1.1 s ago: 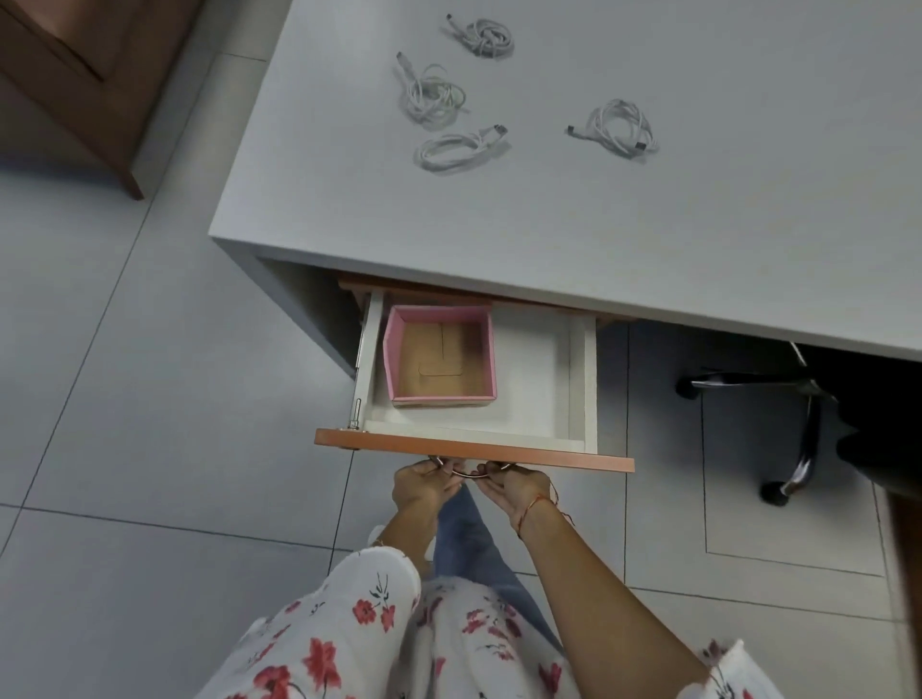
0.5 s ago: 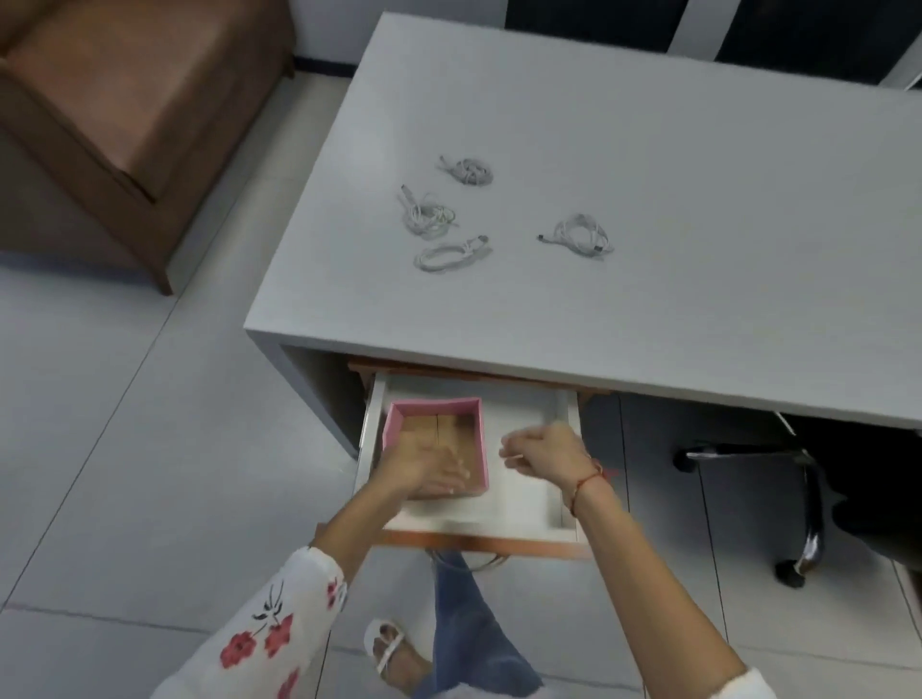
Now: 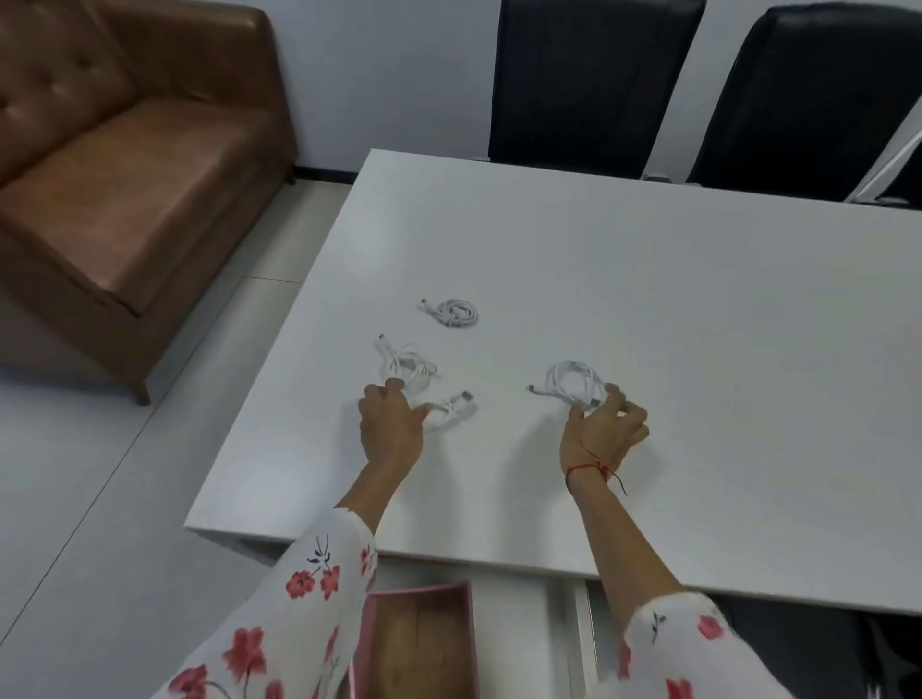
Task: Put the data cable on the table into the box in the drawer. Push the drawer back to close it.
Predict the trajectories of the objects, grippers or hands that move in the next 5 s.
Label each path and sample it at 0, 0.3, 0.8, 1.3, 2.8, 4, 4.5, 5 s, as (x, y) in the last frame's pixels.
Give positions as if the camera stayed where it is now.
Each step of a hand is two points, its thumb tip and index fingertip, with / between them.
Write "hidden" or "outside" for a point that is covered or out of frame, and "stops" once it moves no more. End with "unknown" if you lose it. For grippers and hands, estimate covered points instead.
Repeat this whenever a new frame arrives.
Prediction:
white drawer with wooden front: (475, 651) (475, 651) (475, 651) (475, 651) (475, 651) (467, 627) (465, 578) (456, 558)
white cable in oval loop: (445, 411) (444, 421) (403, 602) (375, 688) hidden hidden hidden hidden
white cable in round coil: (573, 383) (564, 386) (485, 548) outside hidden hidden hidden hidden
loosely coiled white cable: (408, 366) (408, 366) (408, 366) (408, 366) (409, 393) outside hidden hidden
small tightly coiled white cable: (454, 313) (454, 313) (454, 313) (454, 313) (440, 347) outside hidden hidden
left hand: (425, 403)/(400, 387) (425, 424)/(414, 423) (392, 616)/(377, 616) outside (427, 412)/(401, 377) outside (373, 603)/(414, 531) (421, 558)/(433, 508)
right hand: (578, 406)/(605, 390) (572, 396)/(599, 379) (508, 551)/(517, 542) outside/(453, 683) (441, 360)/(445, 347) outside (477, 658)/(486, 534) (466, 567)/(475, 511)

